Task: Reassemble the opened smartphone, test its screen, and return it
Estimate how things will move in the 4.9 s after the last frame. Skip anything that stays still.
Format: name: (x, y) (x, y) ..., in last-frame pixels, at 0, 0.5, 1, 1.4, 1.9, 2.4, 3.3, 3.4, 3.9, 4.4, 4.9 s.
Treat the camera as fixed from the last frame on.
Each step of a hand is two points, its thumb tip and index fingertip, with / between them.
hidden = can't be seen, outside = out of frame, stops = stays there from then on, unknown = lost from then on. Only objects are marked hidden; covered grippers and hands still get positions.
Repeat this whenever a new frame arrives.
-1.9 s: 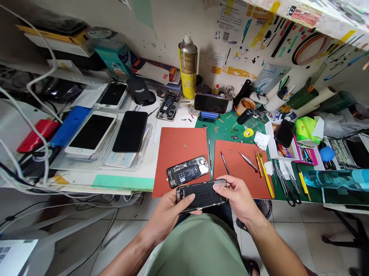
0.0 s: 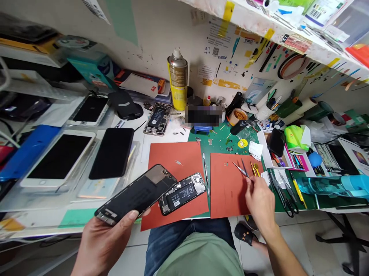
black phone screen assembly: (137, 195) (134, 193) (178, 180) (181, 183) stops
left hand: (140, 207)/(138, 202) (137, 210)/(136, 199) (170, 188)/(177, 184) (169, 189)/(179, 181) stops
right hand: (248, 180)/(247, 182) (239, 178)/(238, 178) (205, 179)/(204, 175) (195, 177)/(199, 173) (194, 177)/(199, 173) (195, 177)/(199, 171) (195, 177)/(198, 171) (194, 177)/(198, 171) (195, 177)/(198, 172) (195, 177)/(197, 174) (194, 177)/(197, 174)

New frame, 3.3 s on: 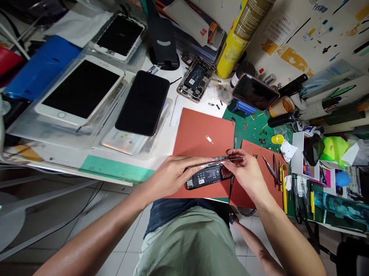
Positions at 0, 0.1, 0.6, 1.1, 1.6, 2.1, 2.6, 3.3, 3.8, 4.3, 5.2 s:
right hand: (223, 159)/(225, 153) (223, 158)/(225, 153) (223, 159)/(225, 154) (225, 160)/(225, 156) (224, 159)/(225, 157) (223, 159)/(226, 156) (230, 162)/(232, 158) (206, 167)/(207, 174) (206, 187)/(200, 186) (206, 187)/(202, 188) (208, 187)/(208, 188)

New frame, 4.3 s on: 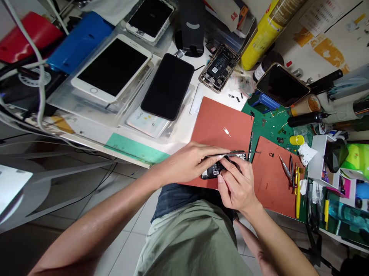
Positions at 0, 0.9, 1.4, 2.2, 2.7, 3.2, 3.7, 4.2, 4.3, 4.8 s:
left hand: (219, 157)/(234, 152) (215, 157)/(233, 152) (194, 157)/(228, 161) (200, 159)/(215, 162) (202, 157)/(218, 162) (203, 157)/(215, 165) stops

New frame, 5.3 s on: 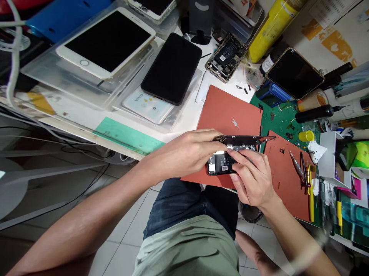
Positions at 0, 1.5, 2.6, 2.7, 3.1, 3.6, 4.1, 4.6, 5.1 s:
black phone screen assembly: (240, 140) (240, 140) (239, 139) (238, 138) (237, 139) (234, 141) stops
left hand: (217, 147)/(229, 151) (218, 148)/(226, 154) (214, 145)/(230, 151) (214, 144)/(228, 150) (212, 145)/(231, 149) (205, 146)/(226, 150) stops
right hand: (233, 173)/(230, 172) (224, 177)/(220, 167) (229, 169)/(226, 154) (232, 169)/(228, 153) (229, 169)/(223, 151) (234, 144)/(230, 158) (232, 142)/(229, 157) stops

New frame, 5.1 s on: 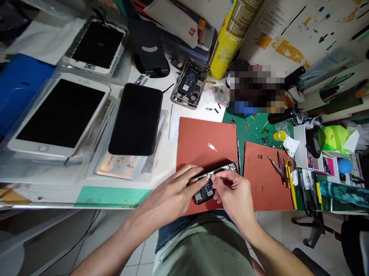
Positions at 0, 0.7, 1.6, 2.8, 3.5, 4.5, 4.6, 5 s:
small metal shield plate: hidden hidden hidden (245, 129) (271, 143) (246, 199) (245, 200) (249, 191)
left hand: (186, 185)/(209, 180) (185, 182)/(209, 179) (184, 183)/(209, 179) (193, 182)/(213, 176) (192, 183)/(215, 177) (195, 182)/(217, 176) stops
right hand: (210, 173)/(211, 184) (229, 164)/(230, 173) (232, 177)/(229, 186) (244, 130)/(243, 126) (273, 143)/(266, 141) (250, 199)/(252, 199) (250, 200)/(252, 199) (252, 191)/(253, 183)

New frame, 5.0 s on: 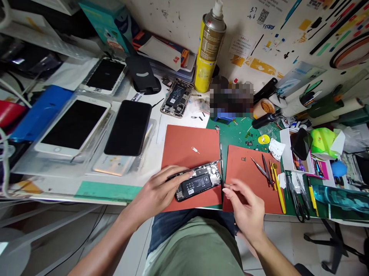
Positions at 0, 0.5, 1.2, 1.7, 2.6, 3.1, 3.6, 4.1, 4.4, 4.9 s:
small metal shield plate: (225, 189) (236, 184) (214, 179) (206, 172) (202, 171) (201, 171) (201, 171) (201, 171) hidden hidden
left hand: (175, 180)/(194, 174) (174, 180)/(194, 174) (174, 179)/(193, 174) (175, 179)/(193, 174) (173, 180)/(191, 175) (173, 180)/(190, 175) (173, 180)/(192, 175) (171, 182)/(191, 175) (174, 183)/(193, 175) (189, 186)/(197, 175)
right hand: (229, 190)/(229, 182) (236, 185)/(234, 182) (223, 184)/(216, 178) (217, 184)/(206, 175) (219, 177)/(210, 169) (218, 179)/(210, 173) (218, 181)/(209, 174) (218, 181)/(208, 177) (218, 185)/(209, 179) (219, 186)/(210, 179)

